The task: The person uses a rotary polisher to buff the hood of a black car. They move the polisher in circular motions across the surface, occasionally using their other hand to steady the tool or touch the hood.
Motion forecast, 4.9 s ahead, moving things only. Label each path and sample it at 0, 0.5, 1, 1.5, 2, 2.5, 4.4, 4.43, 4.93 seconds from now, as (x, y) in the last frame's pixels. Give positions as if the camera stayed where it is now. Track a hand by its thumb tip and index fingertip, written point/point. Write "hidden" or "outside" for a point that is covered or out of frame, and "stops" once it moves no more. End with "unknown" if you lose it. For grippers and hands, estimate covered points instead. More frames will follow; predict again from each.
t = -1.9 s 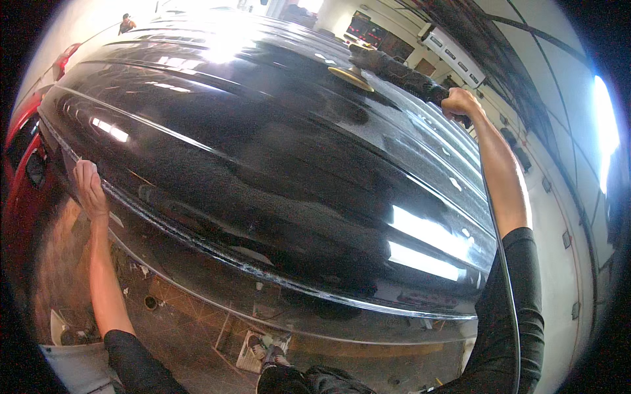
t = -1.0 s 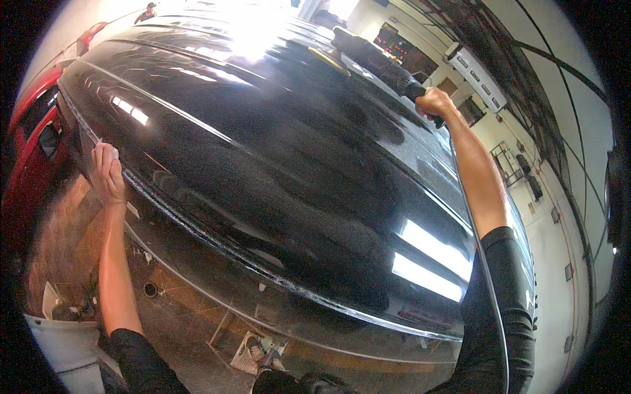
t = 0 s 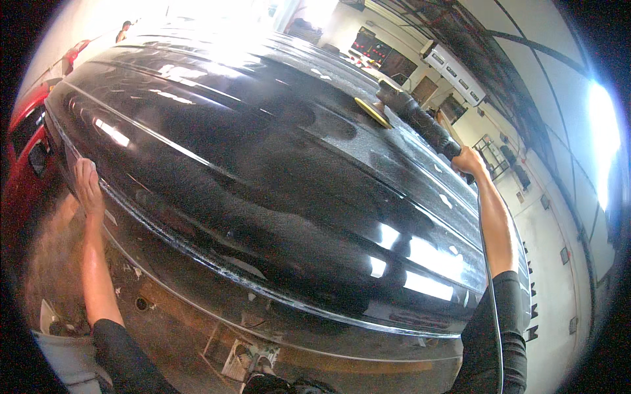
black corded rotary polisher with yellow pad: (416, 118) (389, 115) (394, 117) (394, 116) (332, 77) (382, 103) (369, 94) (365, 92) (334, 77)
left hand: (91, 169)/(89, 160) (298, 300)/(288, 299) (311, 296)/(292, 307) (316, 299)/(299, 312) (315, 302)/(298, 314) (312, 303)/(290, 316) (290, 328)/(268, 332) (290, 328)/(268, 332) (302, 324)/(279, 329)
right hand: (455, 163)/(458, 166) (418, 165)/(431, 156) (423, 170)/(433, 156) (428, 160)/(439, 149) (369, 108)/(381, 103) (420, 140)/(429, 131) (401, 127)/(411, 124) (398, 125)/(408, 122) (362, 103)/(373, 95)

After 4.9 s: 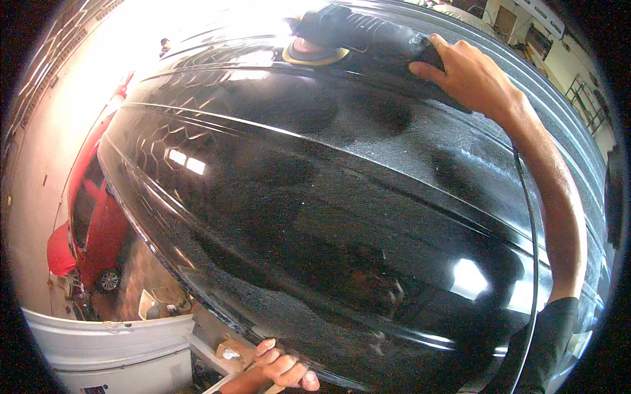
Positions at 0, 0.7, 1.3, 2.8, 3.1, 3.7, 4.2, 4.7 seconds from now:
black corded rotary polisher with yellow pad: (363, 34) (304, 29) (296, 29) (453, 61) (385, 38) (287, 21) (308, 21) (318, 21)
left hand: (312, 374)/(294, 370) (315, 373)/(297, 372) (313, 370)/(297, 369) (315, 363)/(298, 360) (315, 364)/(298, 363) (325, 363)/(303, 364) (322, 361)/(301, 362) (300, 355)/(290, 351)
right hand: (419, 66)/(437, 47) (380, 44)/(361, 22) (368, 45)/(356, 26) (534, 145)/(523, 106) (474, 94)/(459, 67) (365, 41)/(355, 26) (389, 47)/(379, 34) (400, 52)/(390, 41)

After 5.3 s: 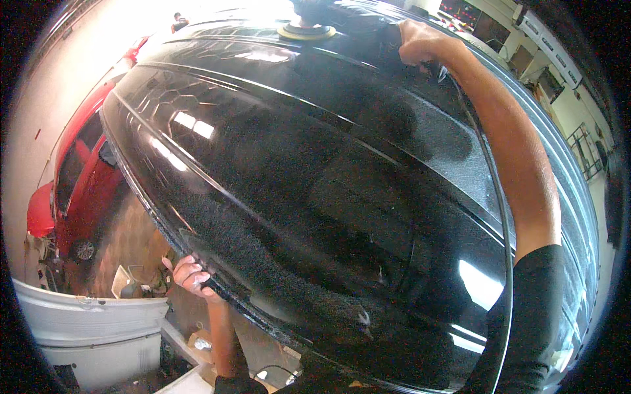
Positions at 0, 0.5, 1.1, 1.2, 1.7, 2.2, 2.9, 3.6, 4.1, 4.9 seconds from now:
black corded rotary polisher with yellow pad: (350, 18) (393, 37) (475, 77) (461, 67) (381, 34) (368, 30) (322, 17) (310, 19) (394, 35) (303, 16)
left hand: (205, 294)/(202, 277) (204, 287)/(202, 272) (207, 282)/(207, 265) (208, 281)/(208, 265) (213, 286)/(212, 271) (213, 289)/(212, 273) (212, 291)/(215, 276) (210, 288)/(214, 275) stops
right hand: (418, 57)/(413, 48) (462, 84)/(449, 66) (534, 151)/(528, 131) (524, 140)/(518, 121) (460, 82)/(453, 65) (421, 64)/(438, 47) (360, 45)/(378, 18) (382, 48)/(365, 17) (471, 96)/(455, 49) (354, 45)/(340, 11)

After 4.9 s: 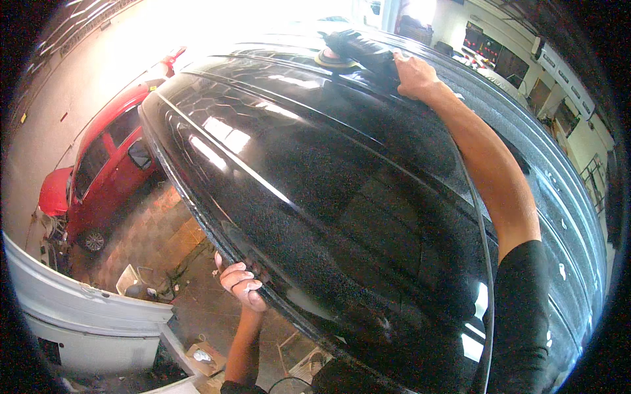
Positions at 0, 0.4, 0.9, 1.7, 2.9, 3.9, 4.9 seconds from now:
black corded rotary polisher with yellow pad: (363, 51) (417, 74) (511, 126) (474, 86) (496, 103) (466, 71) (370, 31)
left hand: (252, 295)/(254, 285) (252, 291)/(254, 282) (245, 284)/(246, 274) (239, 292)/(240, 283) (243, 286)/(244, 279) (259, 295)/(254, 291) (269, 316)/(264, 311)
right hand: (406, 85)/(395, 51) (474, 124)/(465, 82) (548, 198)/(546, 158) (505, 132)/(502, 105) (526, 157)/(529, 122) (512, 113)/(503, 91) (404, 55)/(410, 48)

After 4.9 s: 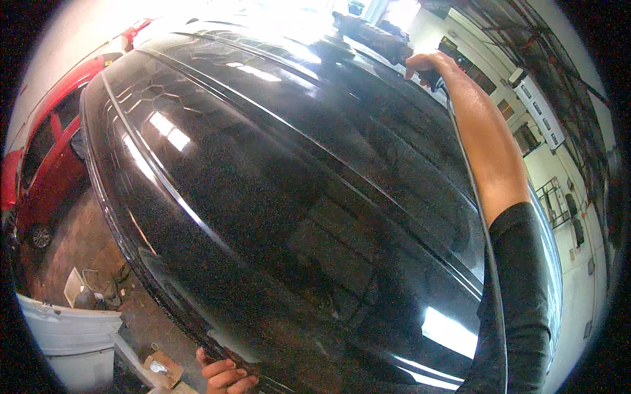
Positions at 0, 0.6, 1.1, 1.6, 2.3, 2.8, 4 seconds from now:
black corded rotary polisher with yellow pad: (375, 38) (398, 44) (443, 76) (513, 156) (458, 111) (445, 94) (358, 40)
left hand: (257, 381)/(251, 377) (256, 367)/(245, 369) (245, 350)/(243, 360) (243, 350)/(238, 356) (239, 348)/(235, 354) (245, 354)/(240, 361) (254, 368)/(249, 375)
right hand: (407, 76)/(413, 68) (418, 71)/(434, 57) (476, 119)/(482, 95) (534, 209)/(545, 186) (486, 168)/(498, 144) (468, 150)/(477, 119) (391, 73)/(386, 49)

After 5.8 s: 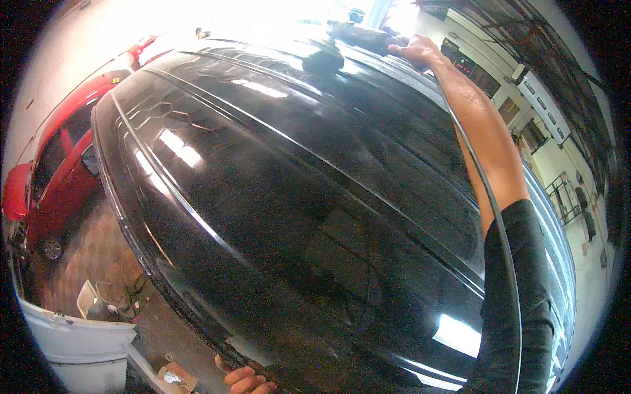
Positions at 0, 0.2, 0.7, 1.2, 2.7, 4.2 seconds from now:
black corded rotary polisher with yellow pad: (365, 38) (385, 47) (376, 45) (340, 37) (419, 78) (346, 48)
left hand: (279, 378)/(270, 385) (278, 375)/(272, 383) (278, 378)/(272, 386) (280, 380)/(273, 388) (269, 366)/(268, 370) (271, 372)/(264, 376)
right hand: (389, 50)/(398, 39) (414, 62)/(423, 49) (409, 63)/(416, 46) (371, 52)/(379, 32) (453, 124)/(456, 95) (378, 77)/(373, 55)

